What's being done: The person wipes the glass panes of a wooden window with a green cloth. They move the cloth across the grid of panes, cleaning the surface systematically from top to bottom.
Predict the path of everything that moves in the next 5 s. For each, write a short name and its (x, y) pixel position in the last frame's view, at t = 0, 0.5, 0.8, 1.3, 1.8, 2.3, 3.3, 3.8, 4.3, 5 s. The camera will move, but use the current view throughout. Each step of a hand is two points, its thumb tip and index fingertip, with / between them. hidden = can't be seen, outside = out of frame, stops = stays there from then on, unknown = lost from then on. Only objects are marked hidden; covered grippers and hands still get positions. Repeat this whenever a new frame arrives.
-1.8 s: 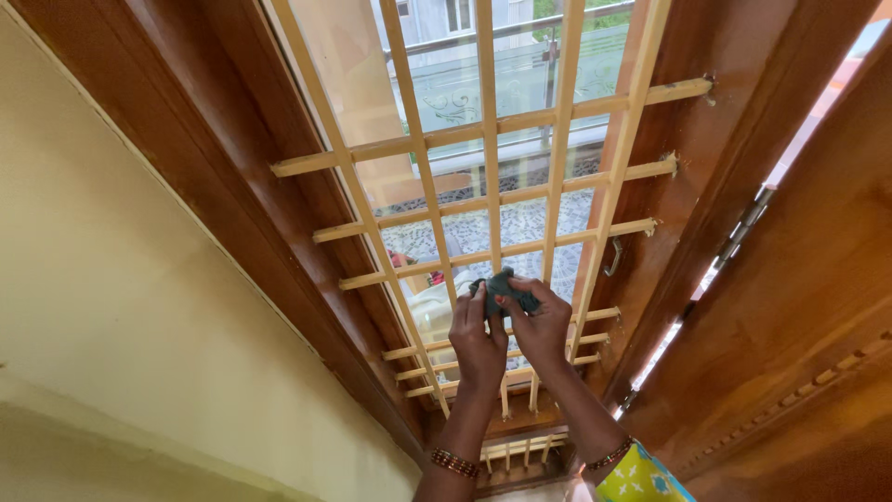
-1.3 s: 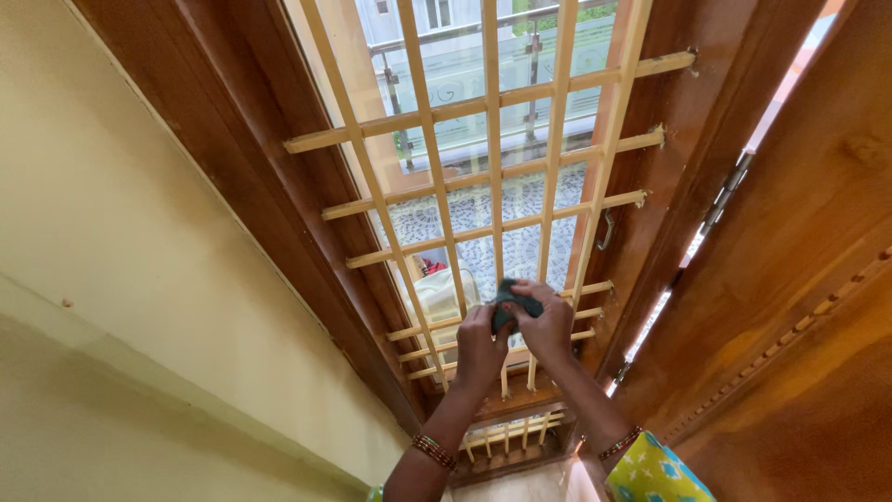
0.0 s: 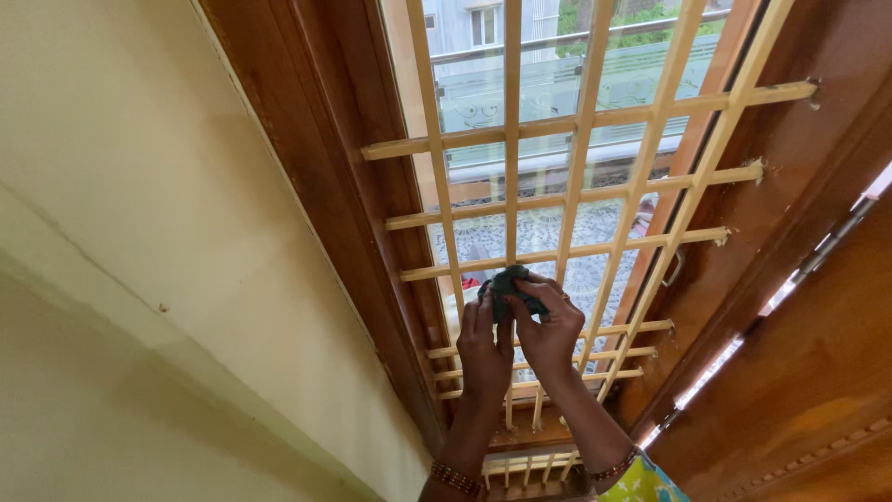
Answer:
dark green cloth: (511, 289) (511, 338) (506, 287) (508, 350) (447, 303) (458, 345) (456, 340) (457, 319) (477, 347) (501, 344)
left hand: (507, 315)/(493, 291) (503, 349)/(493, 326) (498, 309)/(485, 286) (501, 356)/(492, 340) (449, 319)/(431, 298) (453, 354)/(441, 337) (451, 349)/(441, 335) (449, 328)/(439, 310) (473, 354)/(458, 335) (489, 353)/(482, 332)
right hand: (513, 296)/(518, 282) (511, 339)/(517, 325) (511, 292)/(515, 278) (514, 351)/(519, 339) (457, 308)/(448, 292) (462, 345)/(459, 332) (458, 342)/(457, 329) (460, 323)/(460, 313) (488, 352)/(489, 341) (503, 345)/(504, 333)

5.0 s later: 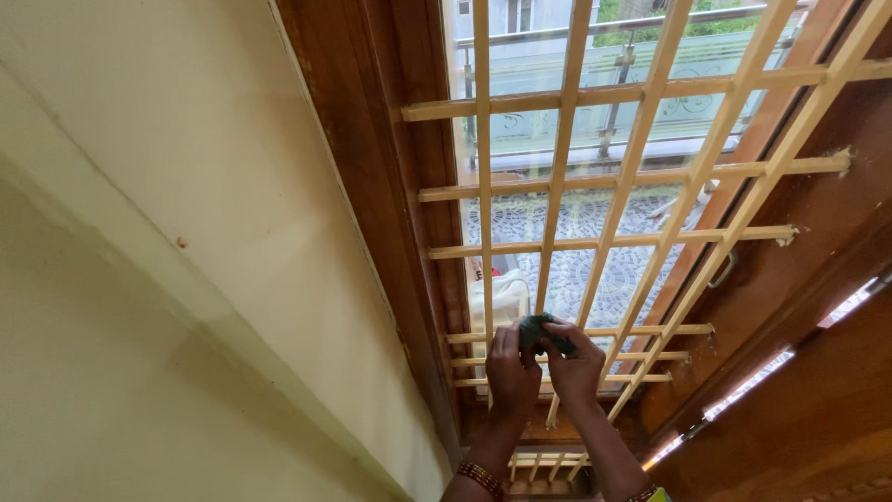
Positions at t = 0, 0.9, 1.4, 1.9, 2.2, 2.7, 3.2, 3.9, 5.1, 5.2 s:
dark green cloth: (541, 333) (543, 334) (612, 260) (596, 324) (616, 274) (601, 317) (677, 298) (668, 313) (726, 255) (726, 255)
left hand: (528, 342)/(521, 319) (531, 341)/(524, 319) (606, 293)/(584, 247) (583, 332)/(574, 305) (610, 304)/(587, 260) (598, 334)/(580, 298) (667, 322)/(654, 282) (662, 318)/(651, 293) (710, 273)/(702, 243) (712, 269)/(706, 241)
right hand: (542, 335)/(545, 322) (545, 336)/(546, 321) (619, 267)/(624, 247) (602, 325)/(602, 307) (620, 277)/(629, 261) (604, 319)/(606, 304) (687, 304)/(697, 285) (668, 316)/(673, 300) (728, 268)/(735, 249) (727, 263)/(735, 246)

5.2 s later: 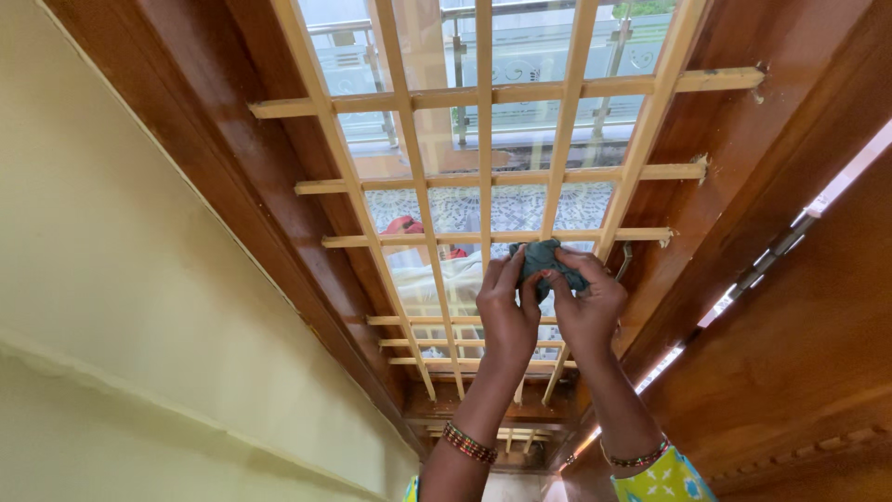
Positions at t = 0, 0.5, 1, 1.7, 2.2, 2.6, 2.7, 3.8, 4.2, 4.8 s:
dark green cloth: (545, 264) (548, 320) (615, 262) (623, 246) (599, 310) (625, 245) (627, 243) (553, 257) (547, 308) (549, 256)
left hand: (527, 278)/(522, 249) (536, 329)/(528, 304) (602, 275)/(593, 248) (610, 264)/(599, 235) (586, 317)/(580, 294) (608, 266)/(601, 236) (608, 260)/(603, 231) (547, 269)/(530, 243) (538, 319)/(528, 294) (539, 271)/(526, 257)
right hand: (551, 271)/(558, 253) (549, 328)/(557, 310) (613, 272)/(629, 251) (621, 257)/(633, 235) (600, 316)/(607, 297) (624, 259)/(635, 237) (622, 254)/(634, 234) (561, 268)/(566, 249) (553, 318)/(557, 303) (551, 265)/(557, 252)

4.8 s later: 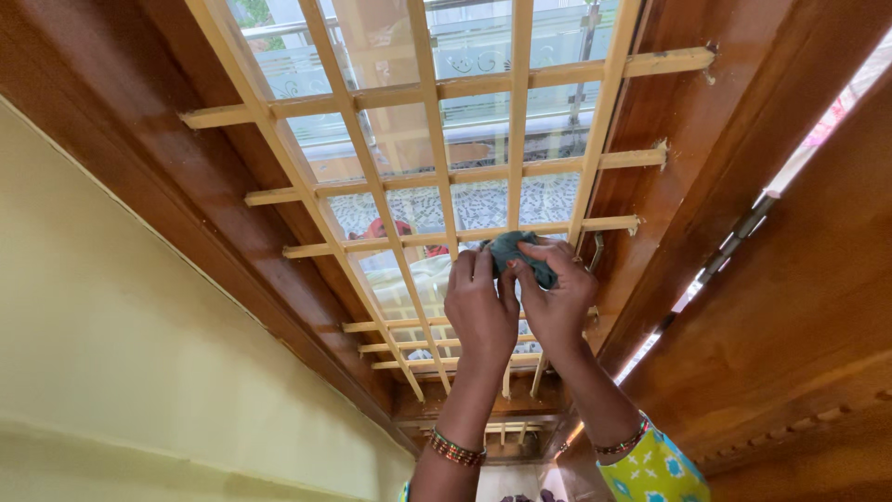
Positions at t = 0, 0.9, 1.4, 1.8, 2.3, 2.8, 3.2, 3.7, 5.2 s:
dark green cloth: (516, 254) (521, 264) (516, 315) (515, 261) (508, 327) (451, 276) (457, 322) (451, 288) (408, 307)
left hand: (506, 270)/(492, 256) (511, 274)/(499, 246) (505, 320)/(496, 298) (506, 270)/(496, 242) (498, 335)/(487, 311) (441, 285)/(427, 260) (448, 327)/(438, 307) (439, 296)/(430, 275) (403, 325)/(379, 303)
right hand: (519, 262)/(523, 249) (526, 270)/(529, 252) (516, 317)/(520, 301) (521, 266)/(525, 248) (511, 333)/(515, 316) (462, 279)/(462, 262) (461, 322)/(465, 304) (454, 288)/(457, 276) (430, 311)/(428, 294)

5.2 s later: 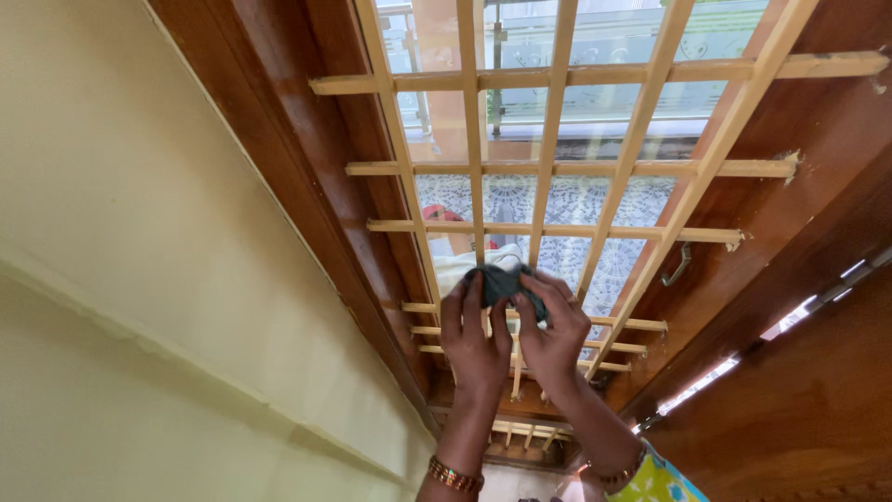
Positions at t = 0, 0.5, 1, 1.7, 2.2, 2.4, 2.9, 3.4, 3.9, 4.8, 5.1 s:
dark green cloth: (503, 287) (477, 296) (468, 248) (472, 293) (476, 300) (476, 314) (471, 278) (475, 299) (472, 296) (415, 305) (414, 307)
left hand: (497, 304)/(479, 279) (470, 303)/(458, 281) (461, 259)/(448, 234) (467, 300)/(454, 277) (470, 305)/(459, 283) (470, 322)/(458, 297) (462, 287)/(454, 262) (468, 305)/(458, 280) (465, 301)/(457, 278) (407, 316)/(399, 292) (405, 310)/(399, 286)
right hand: (522, 295)/(524, 278) (487, 299)/(489, 284) (481, 254)/(484, 238) (472, 296)/(482, 282) (479, 301)/(485, 289) (478, 316)/(485, 301) (477, 279)/(481, 263) (477, 301)/(484, 281) (479, 298)/(483, 282) (425, 308)/(426, 292) (423, 309)/(426, 291)

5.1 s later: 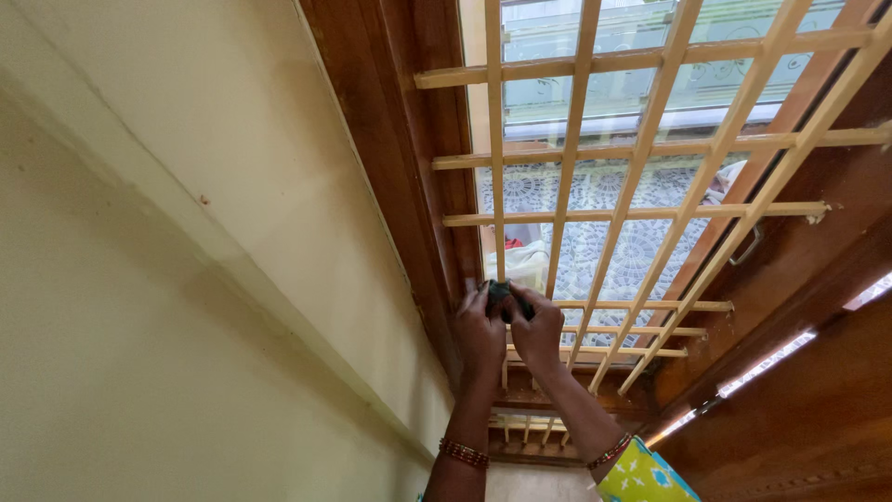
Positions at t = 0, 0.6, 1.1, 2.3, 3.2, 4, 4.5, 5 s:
dark green cloth: (503, 297) (508, 293) (506, 257) (561, 281) (559, 278) (569, 262) (600, 285) (608, 270)
left hand: (497, 300)/(488, 277) (499, 298)/(493, 276) (498, 263)/(489, 239) (552, 284)/(546, 263) (548, 285)/(547, 259) (557, 272)/(556, 243) (601, 301)/(588, 277) (603, 280)/(600, 256)
right hand: (511, 299)/(512, 281) (511, 294)/(513, 280) (511, 258)/(513, 241) (567, 285)/(569, 271) (566, 284)/(567, 267) (577, 269)/(578, 254) (626, 288)/(630, 275) (621, 276)/(620, 265)

